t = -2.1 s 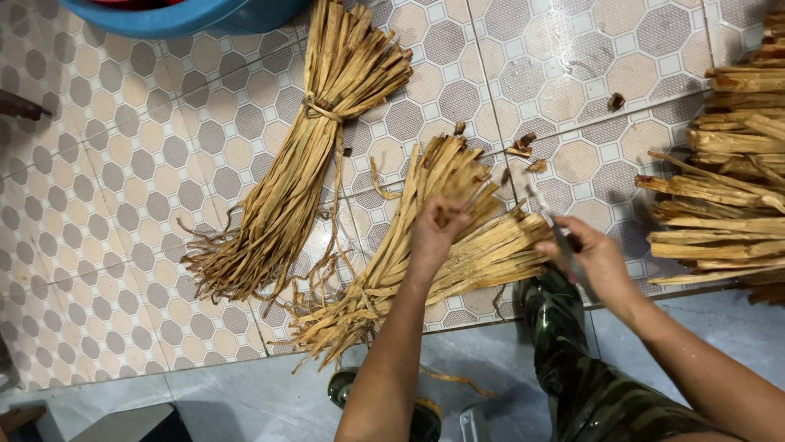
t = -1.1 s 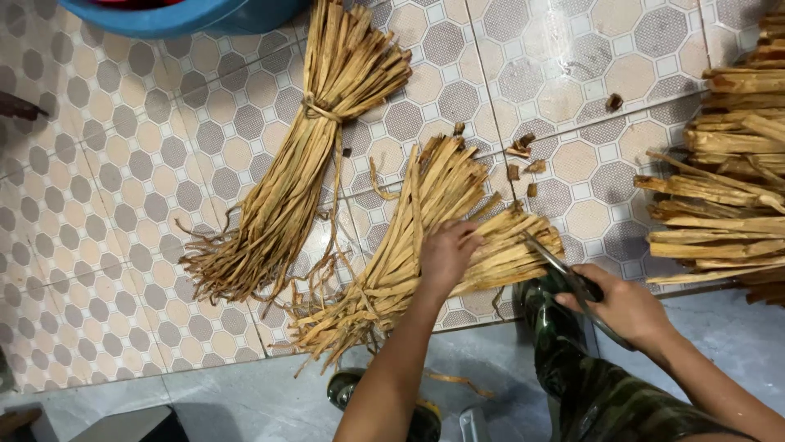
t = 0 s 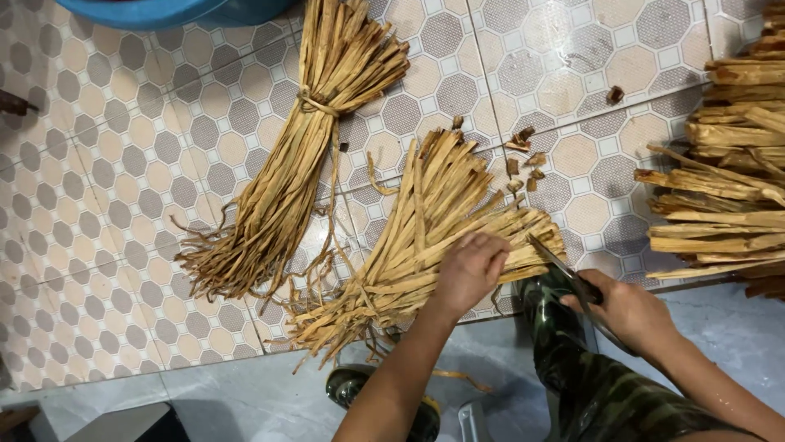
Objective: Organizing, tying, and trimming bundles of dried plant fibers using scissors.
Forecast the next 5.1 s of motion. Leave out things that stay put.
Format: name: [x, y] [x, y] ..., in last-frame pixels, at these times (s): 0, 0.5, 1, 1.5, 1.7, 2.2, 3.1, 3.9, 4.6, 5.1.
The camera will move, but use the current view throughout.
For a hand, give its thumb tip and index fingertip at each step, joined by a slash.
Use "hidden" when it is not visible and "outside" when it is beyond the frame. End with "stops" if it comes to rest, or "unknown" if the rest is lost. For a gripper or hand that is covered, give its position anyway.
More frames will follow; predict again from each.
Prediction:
metal scissors with dark handles: [572, 277] [570, 281] [551, 254] [574, 278] [574, 284] [572, 277] [577, 269] [581, 281] [560, 260] [556, 255]
left hand: [499, 249]/[506, 239] [490, 239]/[482, 227] [493, 238]/[489, 233] [499, 244]/[498, 241] [492, 242]/[492, 239] [495, 242]/[492, 236] [492, 238]/[489, 222] [482, 235]/[461, 207] [476, 228]/[460, 209] [475, 228]/[455, 212]
right hand: [561, 300]/[577, 276] [565, 305]/[578, 283] [533, 275]/[546, 252] [564, 298]/[580, 274] [567, 305]/[580, 288] [560, 301]/[578, 280] [563, 290]/[569, 275] [566, 297]/[573, 284] [544, 278]/[557, 251] [538, 273]/[548, 250]

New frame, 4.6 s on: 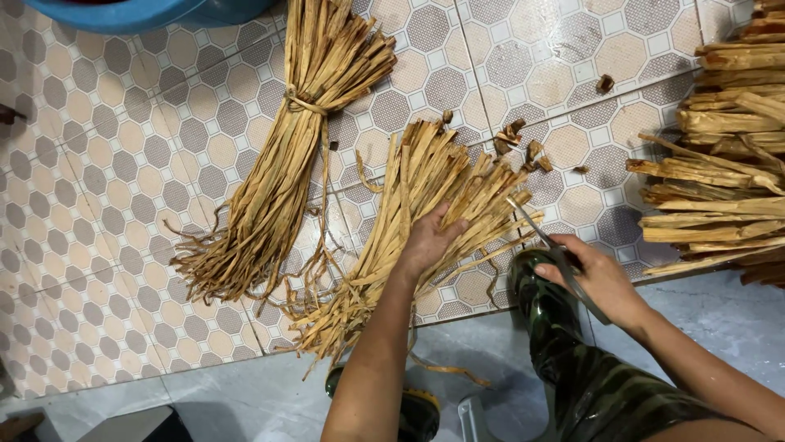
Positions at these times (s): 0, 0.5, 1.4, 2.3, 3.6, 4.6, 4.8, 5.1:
metal scissors with dark handles: [553, 250] [549, 245] [544, 247] [551, 239] [563, 228] [587, 290] [565, 278] [534, 259]
left hand: [468, 221]/[452, 202] [467, 221]/[447, 206] [490, 215]/[479, 202] [483, 215]/[490, 214] [481, 245]/[497, 230] [423, 194]/[372, 163] [430, 207]/[365, 179] [480, 266]/[424, 206]
right hand: [538, 269]/[550, 241] [531, 265]/[541, 240] [534, 273]/[536, 245] [534, 264]/[545, 228] [553, 253]/[565, 223] [576, 301]/[581, 273] [561, 294]/[570, 274] [535, 272]/[543, 244]

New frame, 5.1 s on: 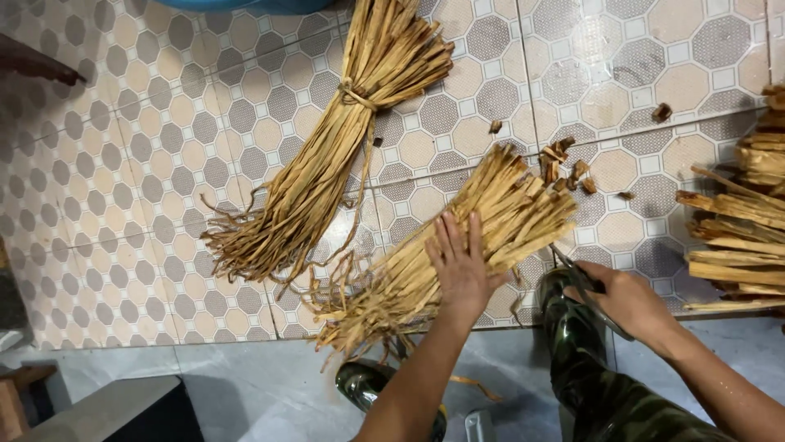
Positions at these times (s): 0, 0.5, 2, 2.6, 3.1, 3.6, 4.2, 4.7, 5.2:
metal scissors with dark handles: [577, 277] [620, 269] stops
pale dried fiber bundle: [442, 254] [442, 255] [455, 260] [454, 261] [450, 272] [447, 271] [439, 271] [436, 271] [447, 263]
left hand: [515, 278]/[467, 211] [504, 263]/[449, 196] [444, 196]/[444, 200] [458, 212]/[450, 202] [487, 225]/[487, 220] [477, 237]/[480, 234] [482, 250]/[483, 236] [631, 299]/[610, 282] [406, 233]/[413, 210]
right hand: [570, 293]/[579, 266] [611, 318]/[626, 268] [523, 291]/[514, 282] [500, 267]/[493, 260] [496, 240]/[492, 238] [474, 244]/[466, 206] [476, 249]/[476, 242] [476, 252]/[472, 247] [477, 251]/[489, 241]

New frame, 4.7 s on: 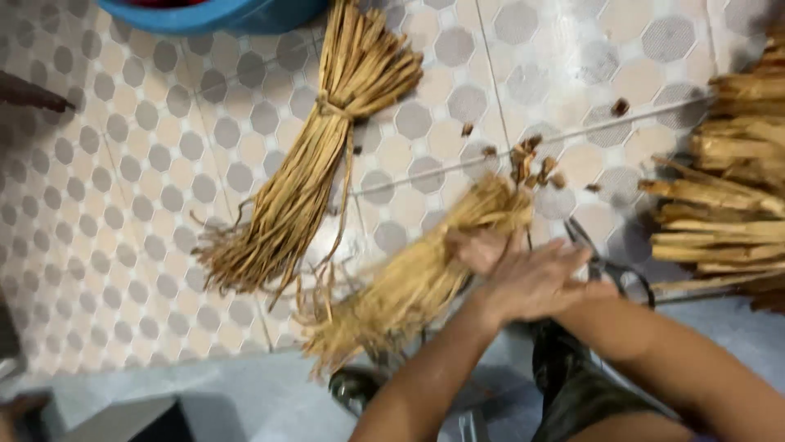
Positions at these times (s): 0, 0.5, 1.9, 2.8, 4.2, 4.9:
left hand: [589, 285]/[574, 272] [381, 236]/[389, 214] [468, 249]/[463, 243] [472, 253]/[469, 249] [478, 244]/[466, 237] [473, 257]/[470, 249]
right hand: [454, 253]/[451, 248] [453, 250]/[465, 241] [465, 269]/[445, 257] [468, 240]/[474, 232] [481, 242]/[489, 234] [483, 249]/[490, 236]

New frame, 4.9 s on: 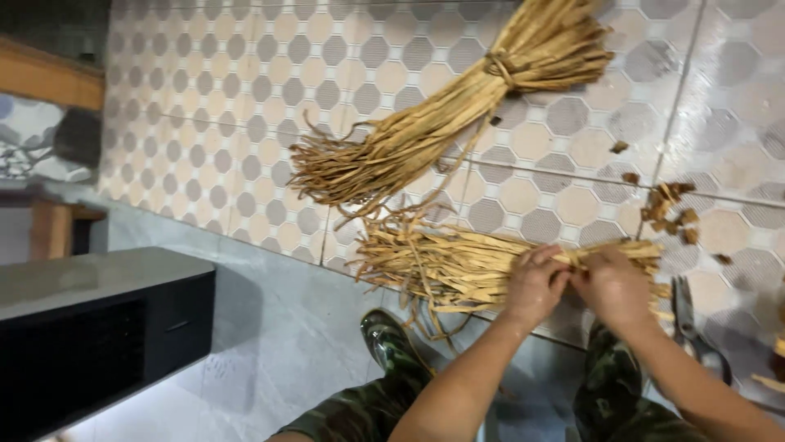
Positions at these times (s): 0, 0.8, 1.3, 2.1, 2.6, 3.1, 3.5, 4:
metal scissors with dark handles: [688, 331] [688, 331] [688, 331] [688, 331] [688, 331] [710, 324] outside outside
pale dried fiber bundle: [497, 273] [492, 271] [476, 259] [505, 258] stops
tied golden dried fiber bundle: [442, 117] [442, 117] [442, 117] [457, 153] [428, 176] [385, 255] [439, 276] [485, 273]
left hand: [563, 276]/[564, 268] [568, 276]/[558, 273] [525, 286]/[528, 230] [427, 178]/[440, 157] [390, 212]/[429, 176] [346, 298]/[379, 269] [392, 318]/[424, 276] [437, 310]/[475, 271]
right hand: [576, 274]/[589, 266] [579, 282]/[584, 264] [608, 291]/[614, 254] [700, 340]/[706, 316] [749, 321]/[755, 289] outside outside [743, 365]/[746, 297]

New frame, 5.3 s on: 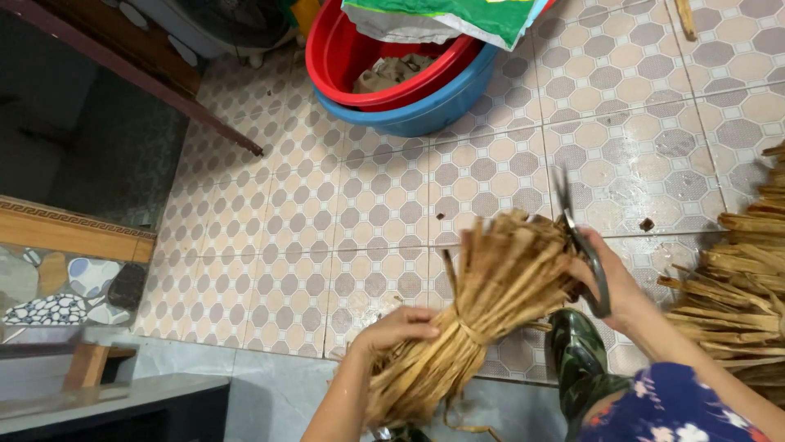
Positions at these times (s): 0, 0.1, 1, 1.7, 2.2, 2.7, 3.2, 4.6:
metal scissors with dark handles: [577, 237] [576, 243] [574, 290] [590, 292] [564, 285] [566, 294] [558, 291] [612, 287]
tied golden dried fiber bundle: [464, 325] [467, 329] [456, 308] [467, 312] [483, 316] [479, 317] [485, 323] [462, 313]
left hand: [435, 324]/[446, 309] [448, 315]/[448, 280] [441, 267]/[435, 258] [462, 272]/[447, 255] [482, 282]/[472, 268] [481, 281]/[468, 265] [489, 287]/[472, 272] [426, 269]/[436, 264]
right hand: [561, 261]/[564, 237] [546, 262]/[560, 240] [565, 320]/[579, 276] [581, 318]/[591, 296] [549, 312]/[569, 274] [552, 320]/[569, 280] [548, 320]/[564, 281] [585, 303]/[596, 280]

